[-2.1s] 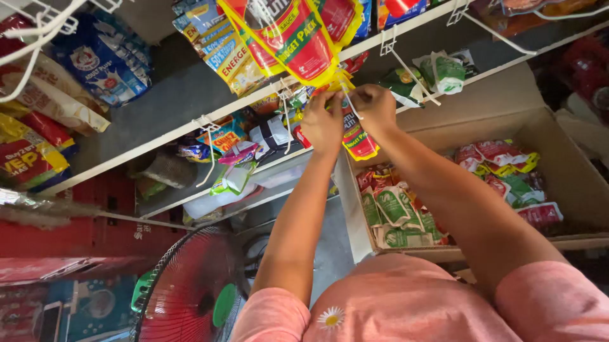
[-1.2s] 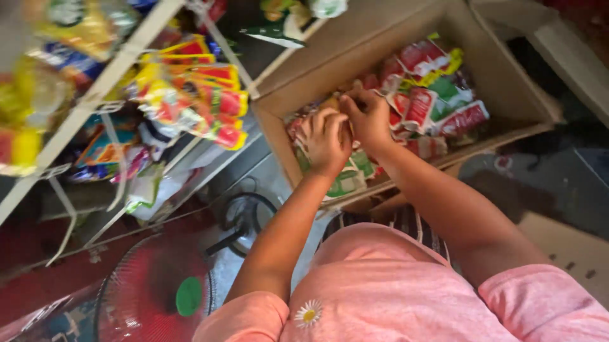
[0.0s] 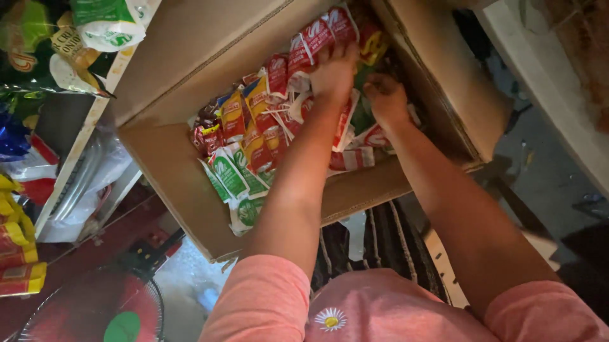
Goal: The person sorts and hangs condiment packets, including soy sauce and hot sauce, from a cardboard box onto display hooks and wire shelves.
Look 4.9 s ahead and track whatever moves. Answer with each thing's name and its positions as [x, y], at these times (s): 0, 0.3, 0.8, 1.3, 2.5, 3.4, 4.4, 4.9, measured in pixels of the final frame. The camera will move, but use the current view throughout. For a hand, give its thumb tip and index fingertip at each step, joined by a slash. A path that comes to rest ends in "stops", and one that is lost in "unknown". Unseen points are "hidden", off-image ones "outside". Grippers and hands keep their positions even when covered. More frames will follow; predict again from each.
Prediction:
red and yellow soy sauce packet: hidden hidden hidden hidden [290, 171] [154, 230] outside outside
red and yellow soy sauce packet: hidden hidden [339, 53] [334, 51] [355, 64] stops
red and white condiment packet: [318, 40] [317, 42] [243, 100] stops
left hand: [349, 61]/[352, 46] [329, 48]/[326, 30] [303, 100]/[296, 86] [335, 82]/[342, 58] [273, 212]/[272, 198] [121, 240]/[129, 206] outside outside
right hand: [367, 85]/[368, 79] [371, 85]/[366, 79] [355, 92]/[357, 56] [353, 93]/[351, 60] [292, 199]/[272, 182] [189, 276]/[160, 273] outside outside

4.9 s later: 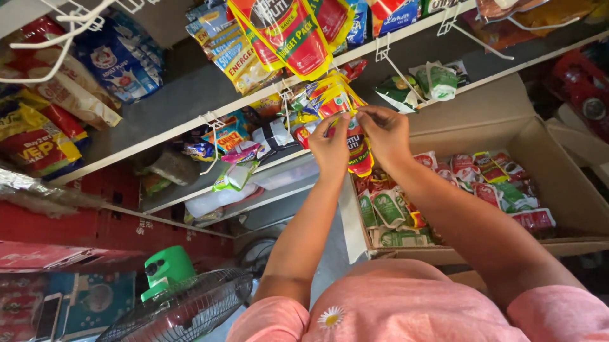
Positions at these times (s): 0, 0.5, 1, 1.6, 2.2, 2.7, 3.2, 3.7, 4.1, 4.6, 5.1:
red and yellow soy sauce packet: [356, 145] [352, 144] [355, 143] [329, 124] [329, 124] [329, 124] [329, 124] [329, 124] [329, 124] hidden hidden
red and yellow soy sauce packet: hidden hidden hidden hidden [431, 213] [443, 196] [410, 169] [357, 161] [355, 149] [357, 146] [360, 136]
left hand: [345, 115]/[347, 114] [340, 113]/[338, 113] [340, 108]/[329, 98] [419, 177]/[421, 167] [416, 217]/[421, 205] [435, 192]/[427, 192] [403, 158]/[398, 154] [350, 144]/[347, 142] [344, 122]/[341, 123] [348, 117]/[344, 118] [342, 95]/[338, 95]
right hand: [360, 115]/[357, 111] [353, 111]/[354, 109] [356, 106]/[356, 105] [441, 167]/[441, 167] [455, 217]/[456, 213] [446, 200]/[444, 182] [416, 157]/[409, 155] [355, 144]/[350, 143] [354, 123]/[352, 124] [358, 120]/[358, 120] [353, 97]/[357, 97]

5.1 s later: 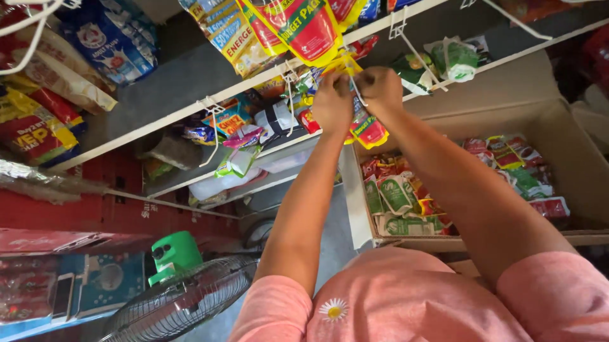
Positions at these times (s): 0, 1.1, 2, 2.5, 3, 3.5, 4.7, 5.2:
red and yellow soy sauce packet: [364, 121] [341, 99] [341, 99] [341, 99] [341, 99] [341, 99] hidden hidden
red and yellow soy sauce packet: hidden hidden [452, 190] [450, 190] [447, 166] [401, 144] [373, 101] [370, 90]
left hand: [345, 76]/[340, 75] [399, 132]/[392, 121] [431, 192]/[431, 174] [443, 192]/[435, 186] [451, 173]/[440, 163] [387, 121]/[384, 116] [358, 73]/[354, 66] [358, 65]/[350, 62]
right hand: [357, 78]/[361, 77] [409, 123]/[411, 124] [470, 199]/[471, 199] [468, 186]/[469, 184] [461, 151]/[455, 150] [394, 122]/[390, 121] [371, 69]/[373, 65] [369, 59]/[376, 58]

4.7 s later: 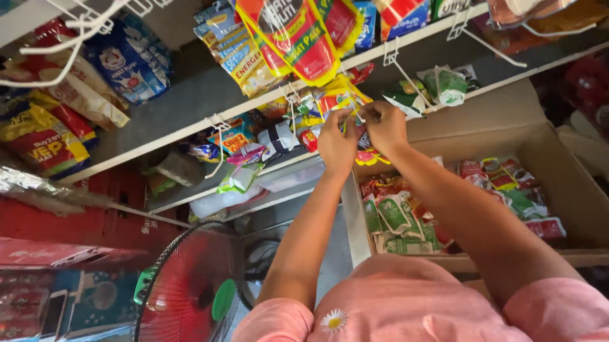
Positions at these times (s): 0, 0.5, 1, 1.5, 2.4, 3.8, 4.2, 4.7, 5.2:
red and yellow soy sauce packet: [364, 141] [361, 131] [346, 112] [346, 112] [346, 112] [346, 112] [346, 112] hidden hidden
red and yellow soy sauce packet: hidden hidden hidden hidden [483, 205] [366, 145] [363, 145] [362, 135] [365, 119]
left hand: [351, 118]/[347, 111] [351, 111]/[344, 108] [417, 169]/[420, 164] [470, 209]/[469, 201] [477, 204]/[472, 201] [353, 121]/[351, 119] [354, 122]/[353, 121] [353, 120]/[346, 114] [364, 137]/[363, 117]
right hand: [363, 113]/[364, 109] [361, 104]/[367, 103] [422, 158]/[422, 151] [495, 211]/[494, 207] [474, 210]/[470, 201] [366, 120]/[364, 121] [369, 120]/[365, 122] [365, 110]/[369, 111] [368, 105]/[378, 103]

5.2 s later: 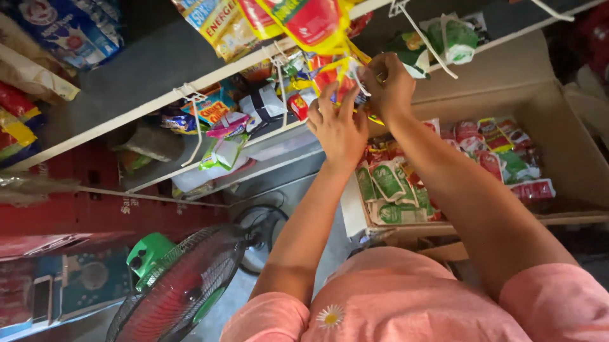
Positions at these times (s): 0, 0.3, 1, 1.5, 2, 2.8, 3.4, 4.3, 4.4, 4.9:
red and yellow soy sauce packet: [360, 90] [373, 82] [373, 82] [373, 82] [373, 82] [373, 82] [373, 82] [373, 82] [373, 82] hidden
red and yellow soy sauce packet: [494, 135] [494, 135] [494, 135] [494, 135] [494, 135] [478, 160] [445, 144] [384, 100] [386, 100] [374, 92]
left hand: [358, 111]/[357, 88] [423, 133]/[433, 125] [492, 161]/[493, 154] [482, 147]/[478, 145] [485, 142]/[482, 139] [505, 178]/[508, 174] [465, 103]/[461, 94] [377, 63]/[372, 64] [380, 60]/[374, 61] [364, 49]/[353, 52]
right hand: [362, 70]/[373, 67] [422, 99]/[428, 94] [501, 165]/[499, 159] [495, 165]/[490, 164] [499, 164]/[494, 164] [489, 157]/[486, 148] [449, 125]/[436, 122] [394, 64]/[387, 71] [394, 60]/[389, 73] [379, 47]/[377, 54]

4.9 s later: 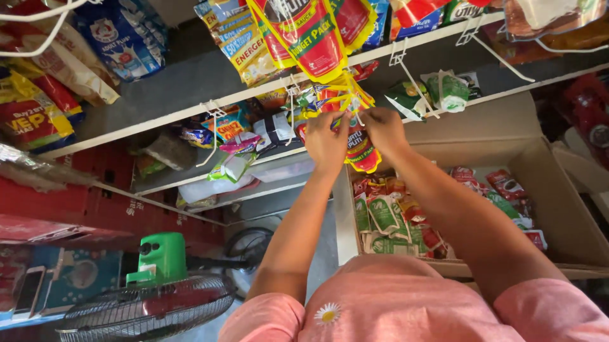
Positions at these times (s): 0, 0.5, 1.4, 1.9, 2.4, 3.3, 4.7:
red and yellow soy sauce packet: [359, 144] [345, 144] [355, 143] [377, 180] [460, 205] outside outside
wire hook with bunch of soy sauce packets: [344, 100] [337, 122] [338, 118] [360, 139] [450, 159] outside outside
left hand: [349, 114]/[342, 115] [343, 123]/[302, 96] [355, 126]/[311, 88] [378, 165]/[330, 124] [466, 187]/[425, 137] outside outside
right hand: [363, 114]/[362, 118] [342, 92]/[337, 97] [349, 90]/[343, 91] [372, 132]/[370, 142] [458, 154]/[451, 163] outside outside

